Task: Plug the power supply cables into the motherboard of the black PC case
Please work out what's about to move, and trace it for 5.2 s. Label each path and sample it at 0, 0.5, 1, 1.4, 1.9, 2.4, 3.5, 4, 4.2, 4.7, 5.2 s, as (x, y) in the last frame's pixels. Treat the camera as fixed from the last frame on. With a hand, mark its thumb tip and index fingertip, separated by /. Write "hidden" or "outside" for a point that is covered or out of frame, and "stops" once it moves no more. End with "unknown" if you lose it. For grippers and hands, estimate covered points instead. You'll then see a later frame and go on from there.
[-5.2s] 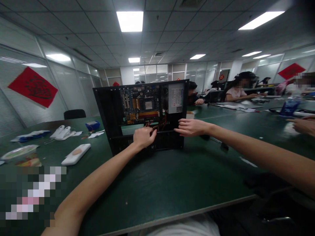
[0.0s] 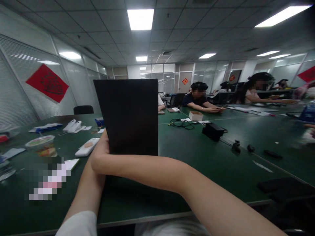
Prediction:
black PC case: hidden hidden (148, 121) (153, 117) (157, 112) (160, 113) stops
multicolored power supply cable bundle: hidden hidden hidden (165, 124) (165, 124) (165, 124) (152, 122) (161, 117) (161, 115) (163, 118) (162, 119)

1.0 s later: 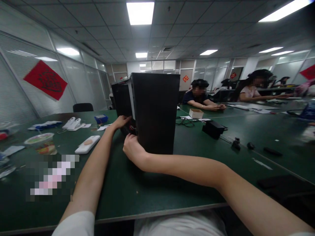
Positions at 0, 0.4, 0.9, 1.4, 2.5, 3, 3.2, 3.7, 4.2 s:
black PC case: (148, 118) (153, 114) (157, 109) (160, 110) stops
multicolored power supply cable bundle: hidden (165, 121) (165, 121) (165, 121) (152, 119) (162, 114) (161, 113) (163, 116) (162, 116)
right hand: (128, 143)/(128, 138) (150, 140)/(152, 133) (170, 129)/(174, 126) (175, 127)/(180, 126) (150, 122)/(151, 121) (164, 114)/(168, 117) (164, 116)/(167, 120) (163, 115)/(164, 119) (162, 108)/(159, 110)

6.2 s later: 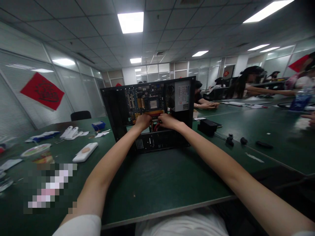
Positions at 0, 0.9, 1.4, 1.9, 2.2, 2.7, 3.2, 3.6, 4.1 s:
left hand: (151, 122)/(151, 121) (151, 122)/(151, 121) (151, 121)/(153, 122) (151, 121)/(153, 122) (151, 121)/(152, 123) (150, 121)/(152, 123) (152, 121)/(153, 122) (154, 123)/(152, 127) (154, 127)/(153, 132)
right hand: (160, 124)/(159, 123) (156, 122)/(155, 119) (157, 121)/(156, 120) (161, 120)/(159, 122) (161, 120)/(159, 122) (161, 120)/(159, 122) (161, 121)/(158, 122) (162, 120)/(163, 121) (187, 132)/(182, 129)

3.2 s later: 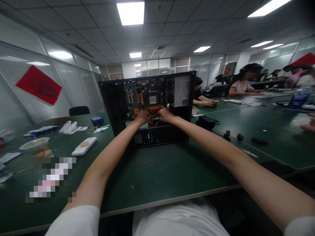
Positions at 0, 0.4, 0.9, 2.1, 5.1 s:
black PC case: (150, 110) (150, 110) (149, 111) (141, 118) hidden
left hand: (151, 118)/(152, 119) (153, 120)/(151, 124) (153, 124)/(151, 129) unknown
right hand: (160, 118)/(157, 119) (161, 117)/(162, 118) (185, 129)/(181, 126) (121, 156)/(128, 146) unknown

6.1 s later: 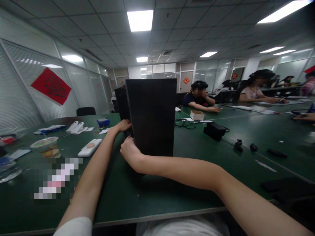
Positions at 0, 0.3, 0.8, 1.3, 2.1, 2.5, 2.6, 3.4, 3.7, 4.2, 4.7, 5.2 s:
black PC case: (147, 123) (153, 120) (154, 116) (155, 116) stops
multicolored power supply cable bundle: hidden (164, 125) (164, 125) (164, 125) (160, 130) (155, 130) (152, 129) (160, 120) (161, 119) (160, 120) (160, 123) (159, 126)
left hand: (137, 123)/(134, 127) (140, 123)/(136, 129) (147, 134)/(142, 133) (151, 137)/(148, 133) (146, 139)/(147, 140) (151, 135)/(149, 136) (149, 133)/(147, 134) (155, 124)/(158, 113) (154, 122)/(158, 109) (152, 120)/(155, 104) (156, 119)/(158, 119) (155, 122)/(157, 124)
right hand: (125, 148)/(127, 146) (146, 146)/(145, 138) (166, 135)/(171, 133) (172, 130)/(178, 129) (175, 133)/(182, 132) (158, 130)/(160, 127) (151, 131)/(153, 127) (159, 116)/(157, 118) (160, 118)/(158, 119) (158, 112)/(153, 108) (163, 117)/(160, 116) (165, 125)/(164, 124)

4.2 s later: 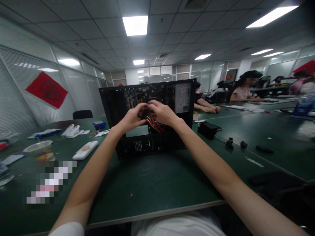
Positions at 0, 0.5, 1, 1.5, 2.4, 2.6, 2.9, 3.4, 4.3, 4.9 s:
left hand: (146, 121)/(148, 106) (150, 120)/(152, 121) (150, 124)/(152, 125) (150, 124)/(151, 125) (151, 123)/(151, 122) (150, 123)/(150, 123) stops
right hand: (151, 114)/(146, 109) (157, 118)/(154, 117) (160, 125)/(159, 125) (159, 127)/(159, 125) (155, 123)/(151, 121) (155, 123)/(152, 121) stops

